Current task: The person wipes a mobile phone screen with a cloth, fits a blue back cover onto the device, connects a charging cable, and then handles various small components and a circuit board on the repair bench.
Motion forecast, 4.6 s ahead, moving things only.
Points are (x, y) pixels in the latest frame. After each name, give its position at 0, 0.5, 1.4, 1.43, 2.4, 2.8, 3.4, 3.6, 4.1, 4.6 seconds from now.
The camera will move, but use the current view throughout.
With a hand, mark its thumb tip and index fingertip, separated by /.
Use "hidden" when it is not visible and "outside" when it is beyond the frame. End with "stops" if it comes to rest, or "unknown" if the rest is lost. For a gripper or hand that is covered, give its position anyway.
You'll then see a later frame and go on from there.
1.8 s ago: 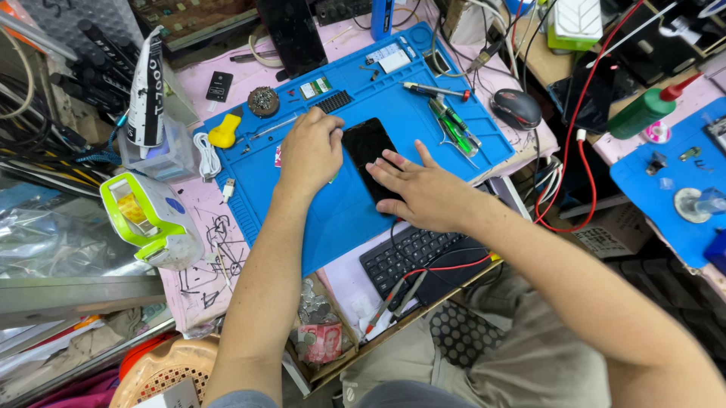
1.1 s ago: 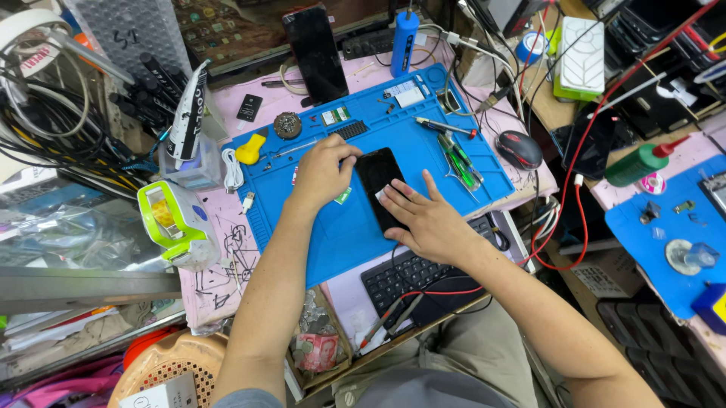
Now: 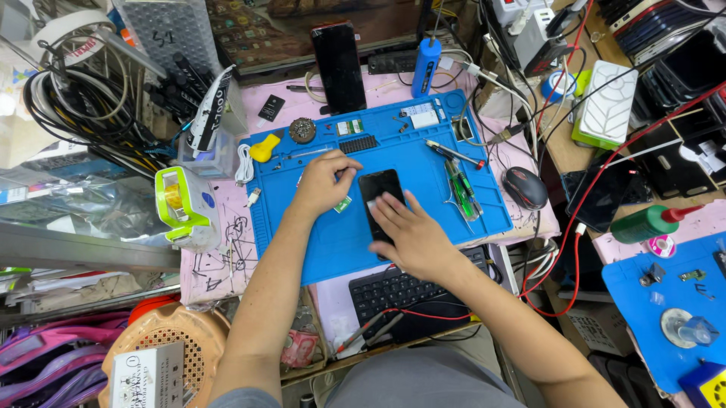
small white cleaning wipe: (373, 205) (365, 197) (374, 210) (379, 217) (397, 220) (390, 175) (367, 200) (367, 189) (361, 180) (394, 190)
right hand: (372, 248)/(376, 207) (365, 237)/(368, 198) (378, 253)/(378, 212) (382, 257)/(383, 217) (394, 261)/(399, 223) (380, 208)/(392, 175) (363, 242)/(371, 202) (357, 230)/(370, 189) (355, 215)/(363, 179) (394, 225)/(397, 191)

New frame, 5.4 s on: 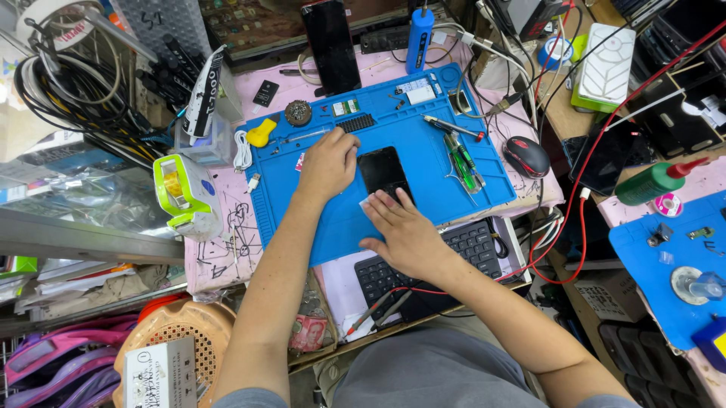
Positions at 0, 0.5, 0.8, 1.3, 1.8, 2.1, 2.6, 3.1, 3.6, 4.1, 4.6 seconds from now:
small white cleaning wipe: (365, 203) (412, 215) (411, 211) (415, 221) (421, 220) (434, 210) (422, 203) (399, 220) (394, 188) (378, 157) (394, 178)
left hand: (354, 150)/(356, 149) (356, 154)/(359, 151) (369, 166)/(362, 154) (364, 162)/(369, 151) (377, 137)/(368, 156) (387, 148)/(370, 142) (361, 147)/(358, 132) (332, 154)/(335, 149) (333, 156)/(336, 151) (335, 157)/(337, 151) (341, 164)/(340, 156)
right hand: (363, 245)/(367, 203) (429, 241)/(415, 213) (420, 232)/(411, 208) (424, 231)/(415, 224) (430, 220)/(426, 209) (440, 207)/(438, 198) (427, 199)/(426, 191) (409, 234)/(401, 224) (396, 218)/(398, 190) (381, 188)/(381, 159) (394, 209)/(397, 178)

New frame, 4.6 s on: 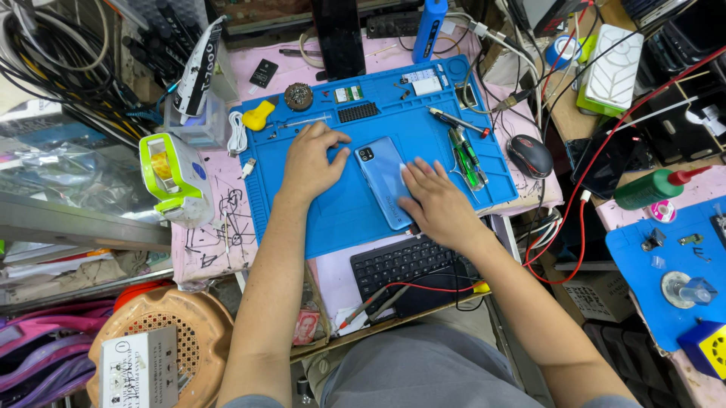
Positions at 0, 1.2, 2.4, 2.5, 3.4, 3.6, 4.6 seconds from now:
blue smartphone with cracked screen: (387, 182) (387, 182) (387, 182) (387, 182) (387, 182) (386, 180) (427, 151)
small white cleaning wipe: (403, 170) (377, 216) (407, 261) (407, 261) (407, 261) (407, 261) hidden
black charging cable: (454, 270) (454, 270) (454, 270) (454, 270) (454, 270) (454, 270) (449, 256)
left hand: (348, 152)/(347, 144) (341, 152)/(345, 145) (325, 175)/(309, 146) (326, 171)/(316, 152) (306, 167)/(311, 154) (305, 164)/(307, 159) (288, 303)/(287, 280)
right hand: (400, 202)/(405, 170) (374, 261)/(382, 219) (440, 245)/(444, 221) (439, 243)/(440, 221) (404, 219)/(432, 184) (371, 220)/(406, 167) (457, 138)/(412, 142)

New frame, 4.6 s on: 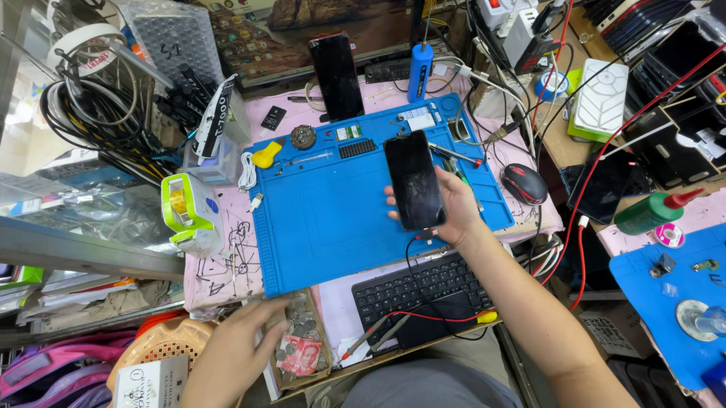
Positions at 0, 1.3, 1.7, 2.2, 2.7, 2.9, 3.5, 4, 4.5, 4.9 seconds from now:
black charging cable: (410, 266) (395, 210) (402, 214) stops
left hand: (281, 326)/(282, 304) (376, 157)/(388, 148) (376, 158)/(389, 157) (377, 159)/(388, 152) stops
right hand: (437, 166)/(397, 172) (429, 169)/(387, 179) stops

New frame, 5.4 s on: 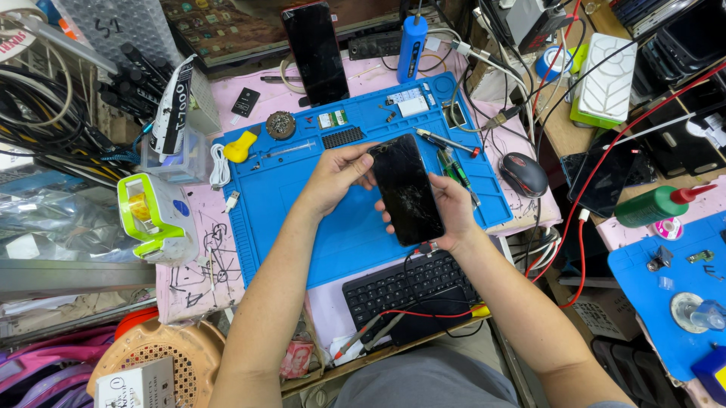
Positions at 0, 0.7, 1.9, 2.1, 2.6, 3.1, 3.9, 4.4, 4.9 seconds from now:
left hand: (371, 158)/(382, 144) (370, 159)/(381, 145) (367, 169)/(380, 152) (368, 168)/(380, 152) (367, 168)/(379, 150) (369, 168)/(380, 149) stops

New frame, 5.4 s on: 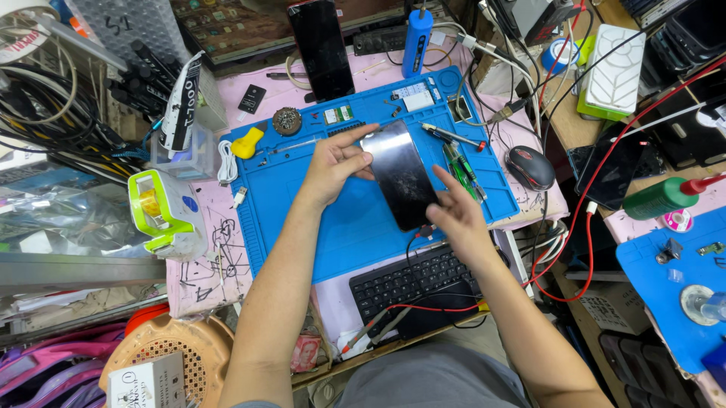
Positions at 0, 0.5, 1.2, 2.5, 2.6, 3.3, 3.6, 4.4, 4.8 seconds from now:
blue smartphone with cracked screen: (400, 176) (401, 170) (401, 171) (401, 170) (401, 170) (398, 163) (399, 164) (391, 159) (396, 163)
left hand: (370, 158)/(376, 126) (367, 153)/(373, 121) (367, 155)/(371, 124) (367, 155)/(372, 123) (367, 155)/(371, 124) (373, 147)/(369, 119) (373, 149)/(370, 121) (365, 144)/(361, 116) (370, 147)/(367, 118)
right hand: (431, 212)/(435, 170) (425, 232)/(434, 177) (430, 227)/(432, 175) (430, 227)/(432, 176) (430, 227)/(431, 176) (427, 215)/(441, 171) stops

